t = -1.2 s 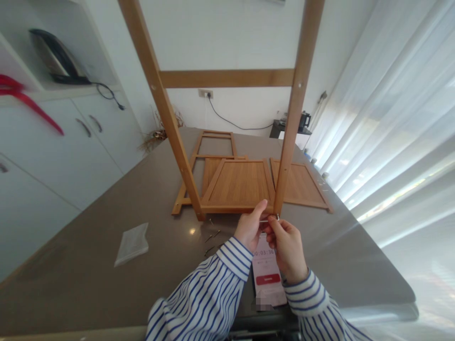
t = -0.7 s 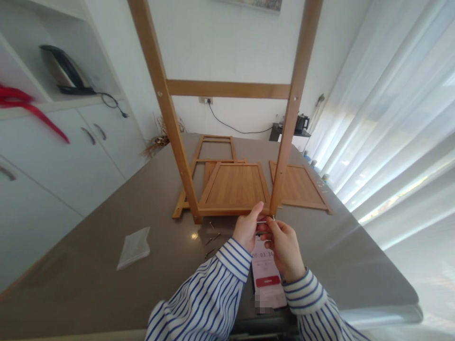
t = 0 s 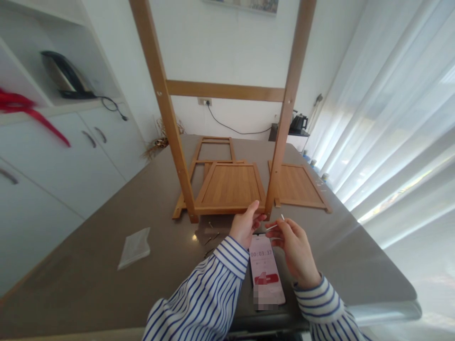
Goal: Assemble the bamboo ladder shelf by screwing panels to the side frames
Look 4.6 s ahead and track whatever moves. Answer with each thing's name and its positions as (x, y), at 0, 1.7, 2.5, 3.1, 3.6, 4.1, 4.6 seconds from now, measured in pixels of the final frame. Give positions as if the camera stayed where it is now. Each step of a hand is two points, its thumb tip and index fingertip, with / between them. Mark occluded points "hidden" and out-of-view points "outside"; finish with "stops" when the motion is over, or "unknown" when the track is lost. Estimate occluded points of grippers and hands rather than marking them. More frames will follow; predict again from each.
bamboo side frame with attached shelf panel: (226, 150) (278, 138) (293, 166) (311, 175) (326, 180) (332, 186) (333, 187)
bamboo ladder side frame: (212, 163) (212, 163) (212, 163) (212, 163) (212, 163) (212, 163) (221, 161)
large bamboo shelf panel: (208, 171) (208, 171) (208, 171) (208, 171) (208, 171) (208, 171) (230, 183)
metal hex key: (277, 223) (237, 242) stops
left hand: (260, 202)/(260, 208) (209, 202)/(206, 202) (209, 203)/(205, 200) (227, 202)/(223, 202) (243, 198)/(237, 199) unknown

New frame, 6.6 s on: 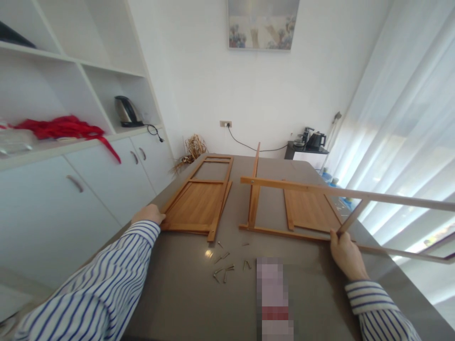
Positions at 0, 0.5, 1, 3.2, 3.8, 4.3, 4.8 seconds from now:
bamboo side frame with attached shelf panel: (345, 212) (320, 211) (311, 208) (308, 210) stops
bamboo ladder side frame: (207, 182) (198, 182) (193, 184) stops
large bamboo shelf panel: (198, 205) (190, 206) (186, 210) stops
small bamboo shelf panel: (313, 210) (313, 210) (313, 210) hidden (294, 199) stops
left hand: (166, 217)/(157, 216) (159, 218)/(150, 220) (168, 212)/(161, 213) (259, 228)/(253, 228) (272, 206)/(268, 212) (275, 217)/(268, 210) (270, 217)/(264, 210)
right hand: (330, 235)/(337, 239) (305, 231)/(310, 236) (298, 230)/(303, 233) unknown

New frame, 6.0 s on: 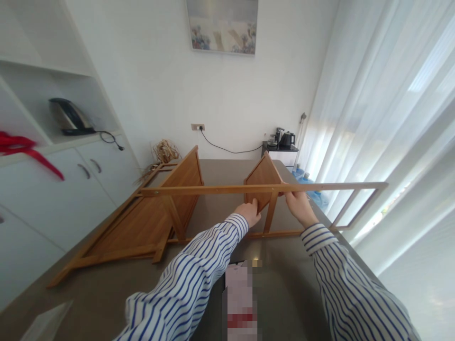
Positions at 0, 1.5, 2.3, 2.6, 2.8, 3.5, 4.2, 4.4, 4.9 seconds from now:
left hand: (261, 214)/(254, 206) (266, 222)/(263, 203) (266, 223)/(264, 214) (266, 223)/(265, 214) (266, 223)/(265, 215) (266, 222)/(264, 214) (260, 227)/(257, 210) (231, 233)/(232, 223) (186, 278)/(188, 277)
right hand: (284, 188)/(277, 192) (275, 205)/(271, 204) (272, 206)/(266, 201) (274, 207)/(267, 203) (274, 207)/(267, 203) (264, 210)/(273, 213) (267, 205)/(270, 211) stops

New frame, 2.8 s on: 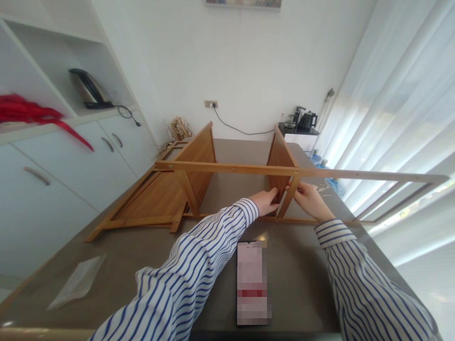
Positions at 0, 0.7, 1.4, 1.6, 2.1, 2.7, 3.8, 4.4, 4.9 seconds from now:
small metal screw: hidden hidden hidden hidden (197, 248) hidden hidden (274, 225) (277, 225)
left hand: (280, 207)/(278, 199) (280, 206)/(278, 198) (273, 210)/(271, 193) (244, 214)/(245, 204) (199, 249)/(201, 248) (229, 232)/(229, 232) (256, 230)/(260, 228) (273, 227)/(274, 227) (278, 228)/(280, 229)
right hand: (291, 192)/(283, 187) (281, 193)/(290, 198) (284, 189)/(286, 195) (284, 189)/(287, 196) (284, 190)/(288, 197) (285, 190)/(288, 197) (285, 189)/(287, 195) stops

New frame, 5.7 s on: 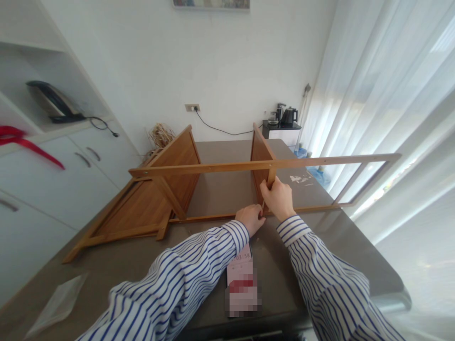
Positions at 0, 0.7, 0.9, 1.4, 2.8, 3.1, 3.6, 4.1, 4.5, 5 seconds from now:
left hand: (264, 219)/(261, 217) (264, 217)/(259, 213) (266, 218)/(259, 213) (265, 219)/(259, 212) (264, 195)/(260, 190) (266, 196)/(261, 190) (266, 196)/(261, 194) stops
right hand: (266, 182)/(268, 187) (265, 182)/(268, 187) (265, 182)/(268, 187) (265, 183)/(268, 188) (265, 183)/(268, 189) (264, 183)/(268, 190) (280, 198)/(278, 191) (265, 220)/(268, 222) stops

